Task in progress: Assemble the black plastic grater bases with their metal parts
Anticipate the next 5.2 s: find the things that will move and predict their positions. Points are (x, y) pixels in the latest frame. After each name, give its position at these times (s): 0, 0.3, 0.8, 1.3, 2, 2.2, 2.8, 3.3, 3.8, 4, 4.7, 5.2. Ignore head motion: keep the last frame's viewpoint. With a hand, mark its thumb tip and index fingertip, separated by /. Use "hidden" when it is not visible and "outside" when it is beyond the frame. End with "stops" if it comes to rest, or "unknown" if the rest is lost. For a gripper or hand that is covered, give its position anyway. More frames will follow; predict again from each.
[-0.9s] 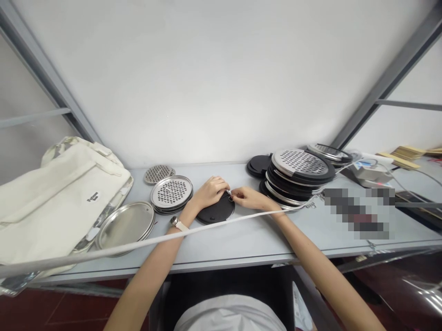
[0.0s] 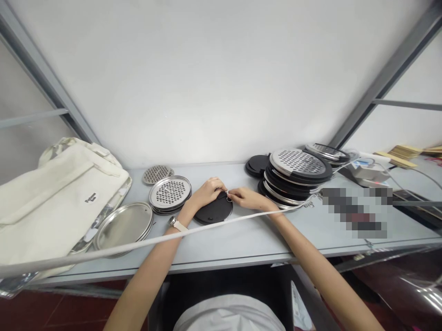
black plastic grater base: (213, 207) (214, 207) (214, 207) (214, 207) (213, 207) (213, 207) (214, 208) (229, 214) stops
left hand: (223, 189)/(227, 192) (222, 189)/(227, 192) (222, 189)/(227, 192) (222, 189)/(228, 192) (224, 187)/(228, 188) (223, 183)/(224, 183) (229, 194)/(225, 197) (226, 191)/(224, 196) (227, 188)/(229, 190) stops
right hand: (229, 197)/(232, 204) (229, 196)/(233, 204) (229, 196)/(233, 204) (229, 197)/(233, 205) (229, 196)/(229, 196) (231, 191)/(235, 198) (233, 185)/(233, 192) (235, 187)/(228, 184) (233, 188)/(232, 189) (235, 186)/(237, 192) (233, 186)/(235, 191) (235, 186)/(234, 192)

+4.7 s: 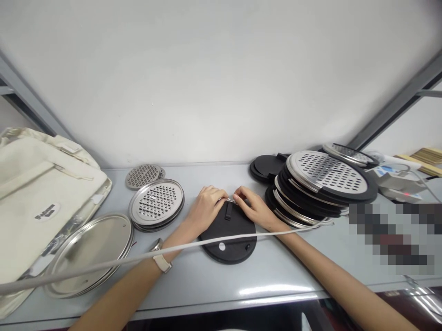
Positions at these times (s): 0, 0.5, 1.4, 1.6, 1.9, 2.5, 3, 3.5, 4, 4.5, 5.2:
black plastic grater base: (227, 232) (228, 232) (228, 233) (228, 235) (227, 237) (227, 237) (227, 239) (228, 240) stops
small metal clip: (230, 200) (231, 201) (228, 200) (225, 201) (223, 202) (223, 203) (223, 205) stops
left hand: (227, 199)/(229, 202) (227, 200)/(231, 202) (226, 202)/(231, 202) (224, 203)/(230, 204) (221, 203)/(227, 205) (222, 203)/(228, 206) (223, 204)/(229, 206) (221, 205)/(226, 207) (222, 205)/(227, 209) (220, 206)/(224, 211) (219, 206)/(223, 211)
right hand: (236, 196)/(237, 201) (237, 197)/(235, 203) (228, 201)/(226, 200) (225, 205)/(224, 201) (224, 208)/(222, 201) (230, 200)/(227, 203) (229, 201)/(226, 205) (228, 202)/(226, 205) stops

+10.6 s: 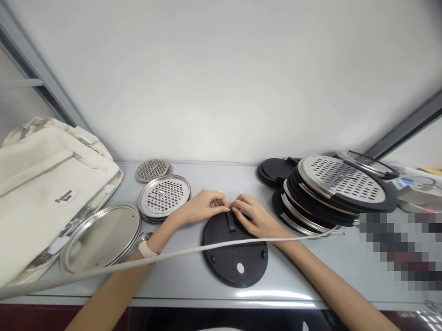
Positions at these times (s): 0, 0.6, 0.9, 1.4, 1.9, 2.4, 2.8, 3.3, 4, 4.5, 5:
right hand: (236, 211)/(230, 213) (236, 202)/(235, 211) (233, 203)/(236, 213) (235, 205)/(236, 214) (233, 206)/(235, 214) (235, 206)/(235, 214) (235, 206)/(235, 214) (232, 207)/(233, 214) stops

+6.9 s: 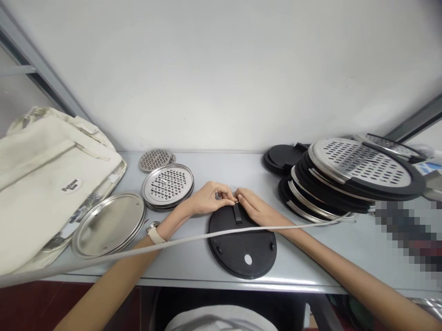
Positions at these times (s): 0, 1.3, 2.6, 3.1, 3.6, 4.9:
black plastic grater base: (242, 241) (242, 241) (242, 239) (241, 240) (241, 240) (226, 235)
left hand: (236, 204)/(235, 205) (237, 204)/(235, 206) (238, 204)/(237, 205) (237, 203)/(237, 202) (230, 186)/(234, 191) (237, 212)/(231, 209)

